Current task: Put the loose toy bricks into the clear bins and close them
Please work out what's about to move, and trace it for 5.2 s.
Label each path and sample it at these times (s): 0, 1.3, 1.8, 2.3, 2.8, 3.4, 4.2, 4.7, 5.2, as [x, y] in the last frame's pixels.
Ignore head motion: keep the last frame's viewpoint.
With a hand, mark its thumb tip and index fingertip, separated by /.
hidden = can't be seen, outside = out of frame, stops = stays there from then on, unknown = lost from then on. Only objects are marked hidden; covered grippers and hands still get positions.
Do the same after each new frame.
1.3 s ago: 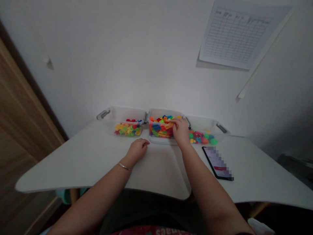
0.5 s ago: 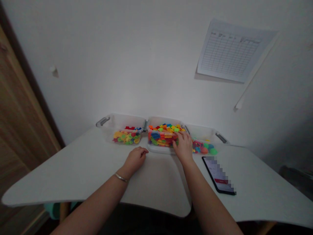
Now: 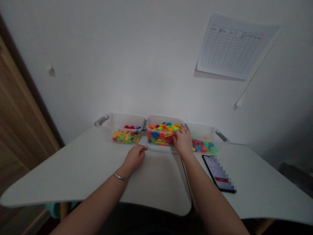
clear bin full of toy bricks: [164, 133] [159, 158] [148, 154] [140, 154] [120, 156] [112, 152] [112, 153] [118, 153] [145, 157]
white bin lid with gray handle: [163, 149] [163, 149] [163, 149] [163, 149] [163, 149] [165, 141] [165, 138] [170, 130] [173, 138]
left hand: [142, 151]/[147, 150] [131, 147]/[133, 140] [151, 164]/[156, 158] [153, 169]/[158, 159] [155, 166]/[156, 154] [145, 160]/[146, 149] [145, 161]/[146, 151] [150, 163]/[152, 160] [177, 181]/[182, 169]
right hand: [174, 136]/[174, 133] [176, 169]/[173, 169] [168, 173]/[160, 170] [173, 166]/[174, 150] [168, 159]/[164, 149] [176, 151]/[174, 151] [178, 145]/[177, 146] [187, 137]/[185, 138] [194, 152]/[192, 153]

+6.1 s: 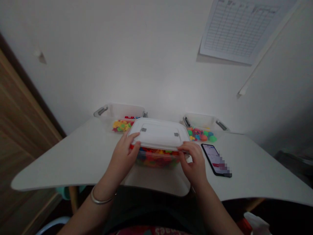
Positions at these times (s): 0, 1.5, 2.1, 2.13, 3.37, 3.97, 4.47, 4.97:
white bin lid with gray handle: [159, 133] [148, 116] [151, 115] [151, 115] [167, 125] [164, 134] [162, 135] [163, 137]
left hand: [138, 141]/[139, 134] [128, 134]/[124, 137] [127, 132]/[123, 137] [126, 132]/[123, 137] [141, 125]/[140, 111] [140, 133]/[144, 124] [138, 134]/[145, 129] [136, 135]/[142, 127]
right hand: [182, 151]/[179, 151] [168, 146]/[173, 154] [181, 134]/[180, 130] [184, 133]/[184, 126] [197, 127]/[202, 123] [187, 137]/[186, 131] [187, 139]/[185, 132] [189, 139]/[187, 136]

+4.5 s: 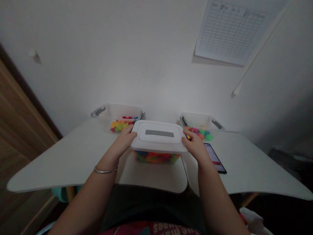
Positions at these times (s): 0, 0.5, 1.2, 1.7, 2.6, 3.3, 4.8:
clear bin full of toy bricks: [157, 155] [157, 155] [160, 158] [161, 161] [161, 161] [137, 147] [128, 150]
white bin lid with gray handle: [159, 134] [160, 136] [161, 138] [162, 139] [163, 139] [138, 134] [127, 135]
left hand: [136, 134]/[142, 129] [134, 135]/[139, 126] [134, 139]/[133, 125] [136, 142]/[133, 127] [141, 139]/[139, 126] [162, 147]/[165, 139] [136, 142]/[136, 133]
right hand: [183, 137]/[182, 131] [186, 138]/[184, 135] [185, 142]/[183, 133] [187, 144]/[186, 133] [186, 143]/[186, 132] [174, 141]/[167, 134] [195, 135]/[194, 137]

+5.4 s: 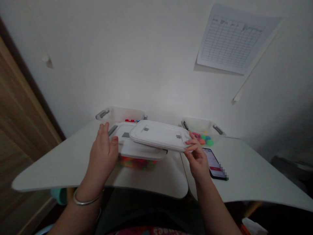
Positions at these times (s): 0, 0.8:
clear bin full of toy bricks: [136, 157] [167, 153]
white bin lid with gray handle: [131, 141] [168, 148]
white bin lid with gray handle: [161, 134] [170, 135]
left hand: [116, 136]/[109, 124] [158, 149]/[156, 139]
right hand: [184, 150]/[186, 153] [184, 153]/[179, 147]

